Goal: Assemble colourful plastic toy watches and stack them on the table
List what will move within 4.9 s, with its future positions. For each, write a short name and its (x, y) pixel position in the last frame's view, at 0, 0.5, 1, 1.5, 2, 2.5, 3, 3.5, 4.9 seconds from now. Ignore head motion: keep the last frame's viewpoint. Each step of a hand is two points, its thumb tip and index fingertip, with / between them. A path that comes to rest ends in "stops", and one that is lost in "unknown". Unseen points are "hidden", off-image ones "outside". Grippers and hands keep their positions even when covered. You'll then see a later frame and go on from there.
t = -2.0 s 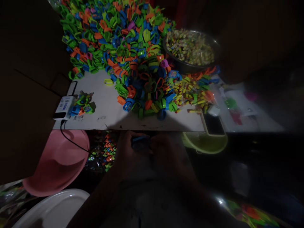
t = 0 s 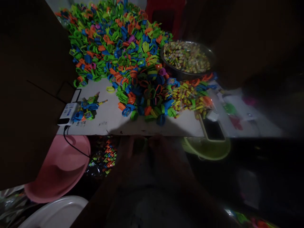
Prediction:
green toy watch: (140, 144) (142, 149) (139, 150) (98, 122) stops
green toy watch: hidden hidden hidden hidden (128, 116) (139, 130) (144, 140) (146, 142) (90, 111)
left hand: (143, 152)/(143, 139) (148, 151)/(146, 140) (142, 158)/(146, 142) (106, 120)/(99, 114) (131, 114)/(130, 113) (141, 128)/(139, 128) (150, 145)/(147, 135) (150, 148)/(149, 136) (124, 112)/(124, 110)
right hand: (152, 144)/(150, 141) (156, 146)/(153, 142) (151, 154)/(150, 155) (177, 120)/(177, 116) (180, 120)/(177, 122) (166, 134)/(163, 135) (159, 143)/(155, 140) (159, 144)/(156, 142) (180, 121)/(182, 120)

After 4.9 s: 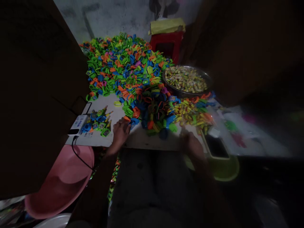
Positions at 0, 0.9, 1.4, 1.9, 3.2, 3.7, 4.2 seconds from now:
blue toy watch: (128, 125) (162, 149) (152, 156) (157, 155) (85, 120) (87, 122) (87, 122)
orange toy watch: hidden hidden hidden (127, 119) (127, 119) (127, 119) (142, 139)
right hand: (182, 136)/(184, 135) (163, 164)/(157, 156) (172, 158)/(167, 154) (172, 159)/(168, 160) (186, 126)/(185, 119) (186, 132)/(182, 127) (158, 146)/(154, 140)

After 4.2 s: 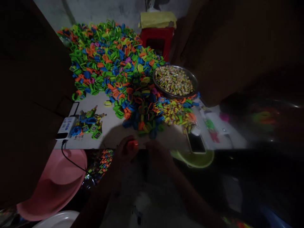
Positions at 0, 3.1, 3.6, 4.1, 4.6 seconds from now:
orange toy watch: (133, 145) (95, 131) stops
blue toy watch: hidden (139, 146) (137, 148) (138, 155) (121, 141)
left hand: (135, 146)/(132, 138) (145, 151)/(142, 140) (147, 153)/(142, 143) (143, 153)/(141, 152) unknown

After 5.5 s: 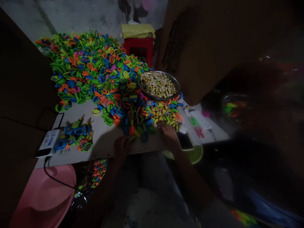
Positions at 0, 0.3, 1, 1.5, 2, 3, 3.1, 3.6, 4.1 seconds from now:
green toy watch: (131, 139) (131, 140) (131, 141) (131, 141) (130, 141) (129, 141) (129, 143) (127, 153) (130, 151)
left hand: (129, 139)/(129, 138) (130, 140)/(129, 139) (130, 141)/(129, 140) (131, 141)/(130, 141) (130, 141)/(129, 141) (132, 143)/(130, 142) (132, 145)/(129, 146) (130, 155)/(128, 148) (131, 155)/(126, 147)
right hand: (161, 130)/(160, 128) (159, 131)/(157, 127) (167, 135)/(171, 130) (173, 138)/(173, 136) (170, 134)/(169, 134) (170, 158)/(172, 158) (162, 155)/(162, 157) (158, 130)/(157, 127) (140, 167)/(133, 166)

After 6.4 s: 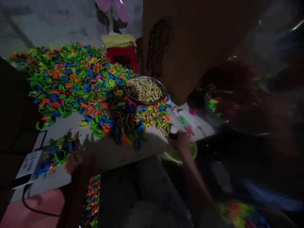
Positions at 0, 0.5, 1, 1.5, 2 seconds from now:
right hand: (168, 136)/(179, 133) (168, 137)/(180, 133) (167, 137)/(180, 134) (180, 138)/(181, 139) (172, 135)/(173, 127)

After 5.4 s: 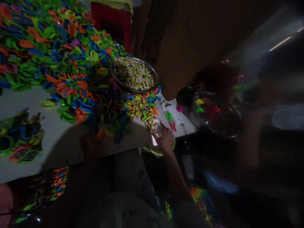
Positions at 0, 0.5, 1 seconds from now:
small white cube: (158, 130) (147, 136) (115, 163)
right hand: (154, 131)/(162, 125) (145, 139)/(145, 132) (112, 166)/(112, 151)

